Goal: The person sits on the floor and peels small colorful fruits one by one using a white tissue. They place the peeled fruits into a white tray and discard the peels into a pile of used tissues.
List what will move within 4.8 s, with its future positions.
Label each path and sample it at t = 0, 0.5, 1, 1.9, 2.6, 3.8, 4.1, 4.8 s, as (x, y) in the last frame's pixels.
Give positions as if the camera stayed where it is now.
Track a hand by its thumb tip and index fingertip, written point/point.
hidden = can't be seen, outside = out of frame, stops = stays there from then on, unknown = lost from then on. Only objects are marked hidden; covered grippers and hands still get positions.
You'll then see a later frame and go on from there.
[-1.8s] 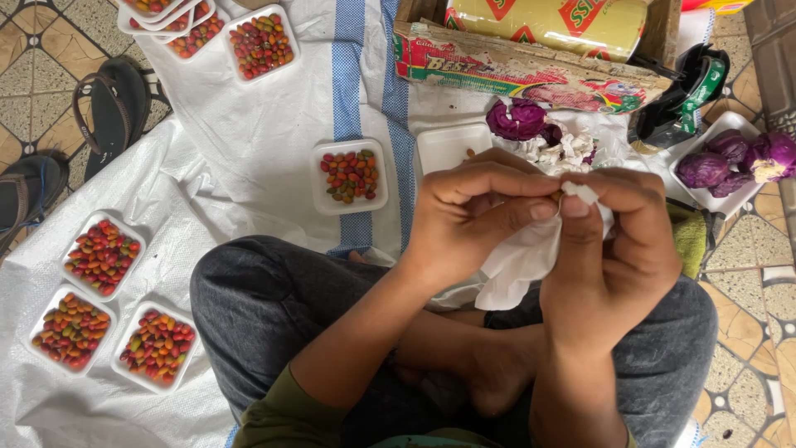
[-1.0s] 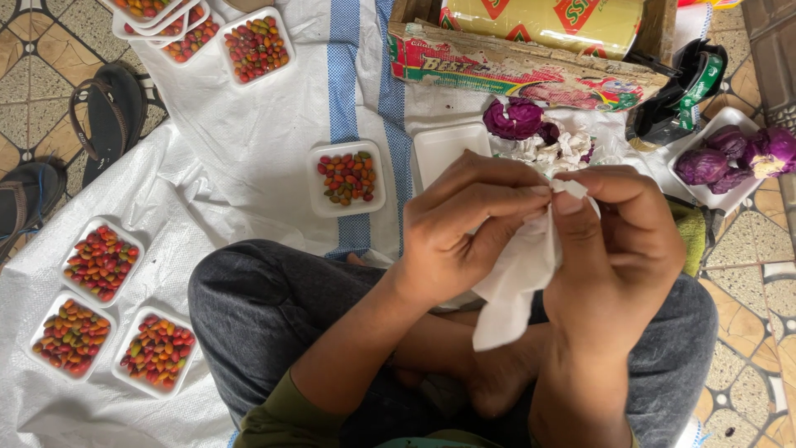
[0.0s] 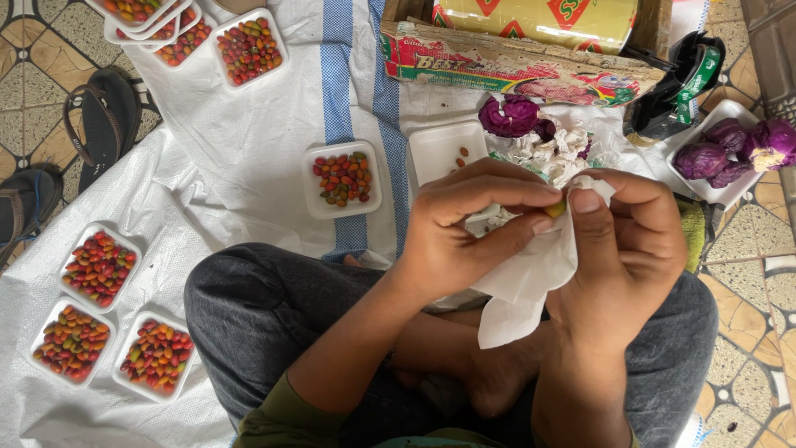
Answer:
white tissue: (529, 271) (518, 265) (516, 267) (530, 293) (527, 286) (533, 285) (537, 298) (529, 281)
small green oval fruit: (553, 208) (546, 204) (545, 200) (555, 219) (549, 219) (551, 212) (558, 224) (550, 204)
left hand: (550, 218)/(551, 195) (541, 216)/(541, 190) (536, 208)/(540, 187) (542, 221)/(557, 204) (531, 215)/(549, 204) (542, 217)/(552, 199) (546, 222)/(559, 206) (540, 211)/(550, 187)
right hand: (585, 192)/(596, 188) (563, 201)/(571, 198) (552, 206)/(567, 207) (581, 217)/(586, 204) (568, 220)/(575, 204) (573, 215)/(576, 208) (582, 225)/(575, 207) (570, 214)/(568, 201)

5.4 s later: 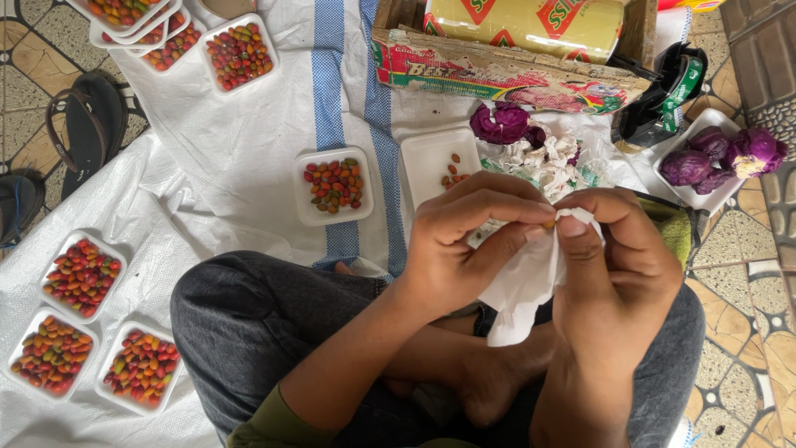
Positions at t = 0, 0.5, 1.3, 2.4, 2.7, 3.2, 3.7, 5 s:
white tissue: (524, 277) (524, 279) (536, 260) (528, 272) (529, 285) (522, 282) (527, 295) (521, 291)
left hand: (536, 221)/(548, 215) (548, 226)/(548, 194) (543, 209)/(545, 202) (532, 226)/(546, 215) (545, 230)/(555, 213) (530, 233)/(550, 219) (534, 254)/(557, 239) (544, 239)/(544, 211)
right hand: (568, 214)/(566, 211) (575, 208)/(581, 201) (555, 215)/(563, 214) (555, 231)/(568, 223) (574, 228)/(581, 215) (550, 225)/(563, 228) (576, 230)/(581, 224) (570, 221)/(575, 215)

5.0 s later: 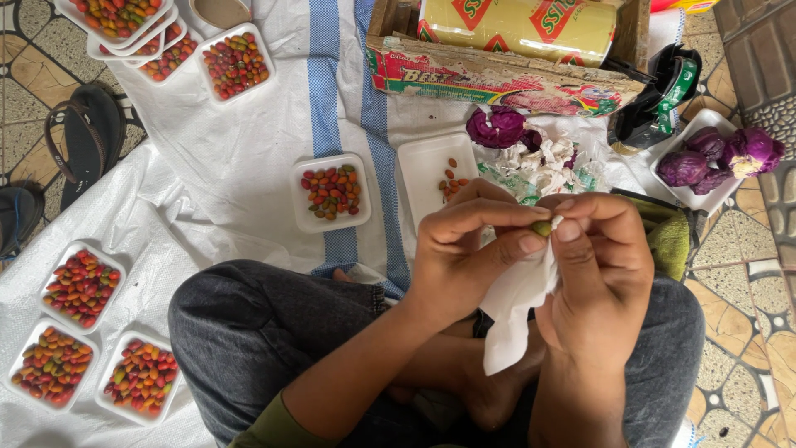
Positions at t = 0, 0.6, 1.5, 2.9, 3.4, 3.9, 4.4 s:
white tissue: (517, 294) (502, 287) (530, 291) (528, 304) (528, 304) (522, 311) (527, 333)
small green oval fruit: (541, 228) (524, 211) (531, 233) (547, 249) (542, 251) (539, 251) hidden
left hand: (538, 241)/(537, 213) (516, 216)/(530, 216) (534, 235)/(532, 222) (541, 258)/(546, 237) (536, 259)/(542, 244) (537, 261)/(539, 247) (520, 268)/(552, 260)
right hand: (565, 223)/(570, 216) (540, 218)/(538, 204) (565, 243)/(580, 236) (569, 249)/(570, 242) (559, 256)/(562, 255) (555, 255)/(560, 248) (559, 259)/(548, 266)

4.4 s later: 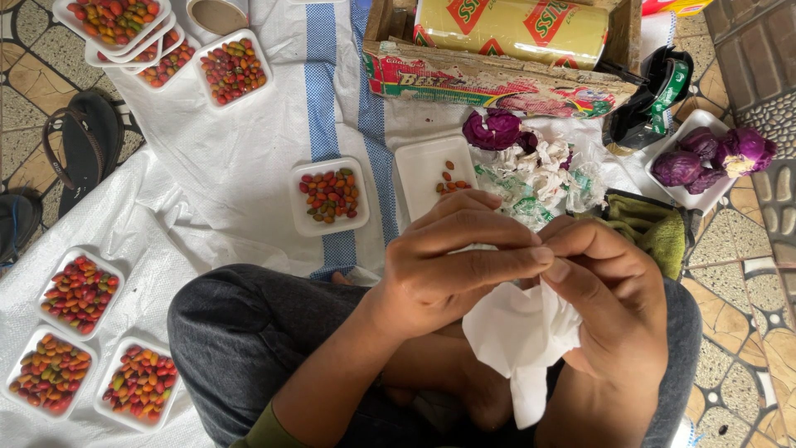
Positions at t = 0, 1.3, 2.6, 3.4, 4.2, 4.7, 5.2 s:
white tissue: (521, 332) (514, 307) (524, 299) (541, 292) (510, 259) (513, 221) (565, 203)
small green oval fruit: hidden (508, 228) (327, 129) hidden hidden hidden hidden
left hand: (513, 268)/(544, 260) (492, 235)/(513, 213) (329, 136)/(324, 124) (296, 186)/(292, 184) (496, 251)/(482, 246) (478, 182)/(482, 188) (431, 194)/(448, 177)
right hand: (552, 260)/(541, 267) (561, 252)/(556, 243) (576, 240)/(570, 234) (598, 238)/(594, 230) (564, 221)/(555, 199) (533, 215)/(536, 195) (595, 191)/(606, 168)

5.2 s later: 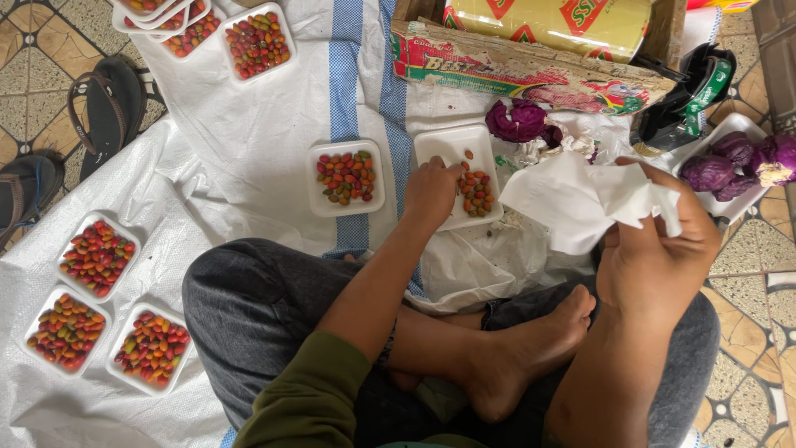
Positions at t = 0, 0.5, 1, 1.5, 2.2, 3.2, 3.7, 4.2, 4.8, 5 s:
white tissue: (585, 199) (591, 164) (584, 161) (601, 204) (585, 248) (563, 224) (555, 224) (567, 222) (553, 245) (566, 242)
small orange-green oval fruit: hidden hidden (548, 176) (571, 177) hidden (544, 222) (530, 220) (545, 232) (534, 222) (553, 222)
left hand: (445, 183)/(463, 167) (461, 169)/(455, 172) (551, 188)/(557, 160) (563, 191)/(568, 163) (557, 226)/(574, 218) (536, 226)/(548, 211) (524, 228)/(527, 203) (535, 239)/(543, 212) (523, 219)/(535, 201) (529, 224)/(548, 202)
right hand: (618, 187)/(631, 165) (620, 199)/(625, 154) (586, 188)/(662, 134) (577, 215)/(650, 174) (571, 251)/(571, 225) (565, 200)/(546, 175) (548, 226)/(541, 191) (578, 192)/(549, 163) (562, 232)/(560, 206) (581, 219)/(576, 198)

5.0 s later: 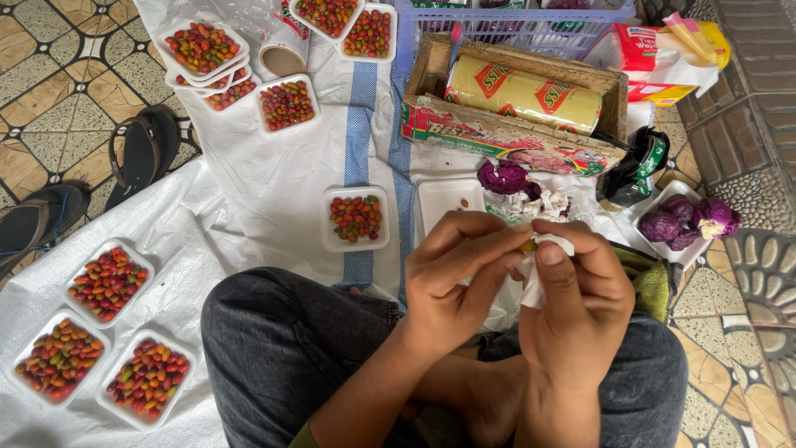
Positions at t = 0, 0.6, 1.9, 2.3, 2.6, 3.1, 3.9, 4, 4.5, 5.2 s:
white tissue: (537, 265) (536, 259) (520, 265) (529, 256) (535, 260) (532, 253) (530, 264) (529, 265) (525, 264) (536, 260)
small orange-green oval fruit: (526, 245) (520, 232) (514, 233) (515, 234) (525, 240) (521, 242) (513, 246) stops
left hand: (508, 248)/(522, 228) (515, 254)/(511, 232) (502, 240)/(499, 233) (511, 248)/(506, 233) (519, 252)/(517, 235) (510, 244)/(522, 225) (497, 247)/(513, 248) (500, 244)/(513, 236) (503, 247)/(519, 220) (508, 254)/(520, 227)
right hand: (548, 247)/(543, 231) (529, 255)/(536, 236) (529, 252)/(536, 244) (525, 248)/(532, 242) (544, 242)/(548, 234) (531, 250)/(533, 244) stops

